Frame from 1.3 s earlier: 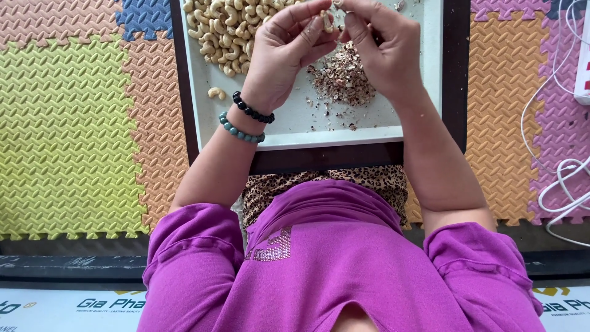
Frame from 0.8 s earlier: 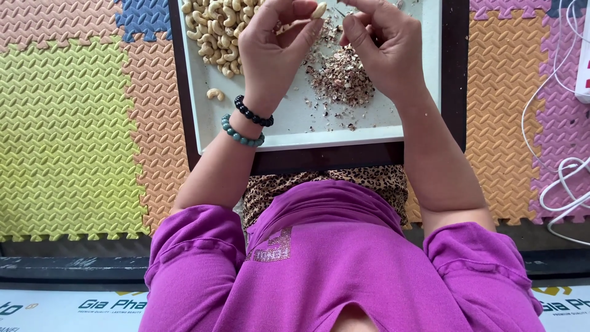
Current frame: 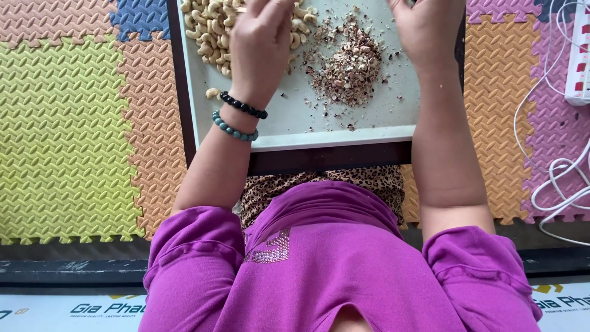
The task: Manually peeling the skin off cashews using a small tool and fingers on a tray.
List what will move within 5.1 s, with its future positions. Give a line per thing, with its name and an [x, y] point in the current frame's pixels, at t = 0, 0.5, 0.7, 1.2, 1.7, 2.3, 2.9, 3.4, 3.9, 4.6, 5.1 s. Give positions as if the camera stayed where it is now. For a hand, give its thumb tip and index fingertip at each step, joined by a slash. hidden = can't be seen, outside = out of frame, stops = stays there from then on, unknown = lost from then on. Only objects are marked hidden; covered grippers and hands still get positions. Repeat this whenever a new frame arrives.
small black-handled peeling knife: [363, 22] [359, 20] [358, 20] [362, 37] [361, 38] [363, 33] [362, 39] [369, 30] [361, 33] [360, 37] [360, 43]
left hand: [290, 10]/outside [322, 23]/[325, 2] [320, 28]/[327, 6] [313, 23]/outside [309, 21]/[320, 2] [323, 30]/outside [323, 28]/[318, 18] [323, 32]/[319, 17] [326, 32]/[322, 19] [318, 26]/[316, 1] [322, 33]/[317, 8]

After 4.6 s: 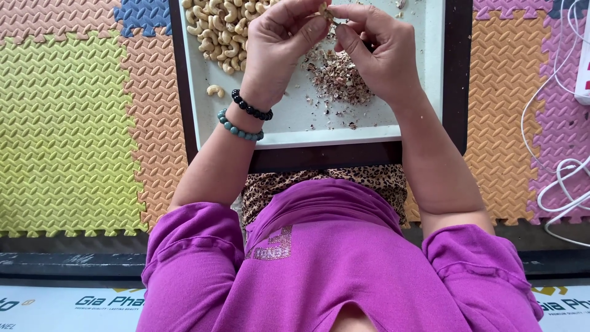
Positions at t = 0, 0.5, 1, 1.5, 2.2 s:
cashew nut: [324, 9] [324, 15] [328, 22] stops
left hand: [320, 26]/[319, 1] [324, 33]/[319, 8] stops

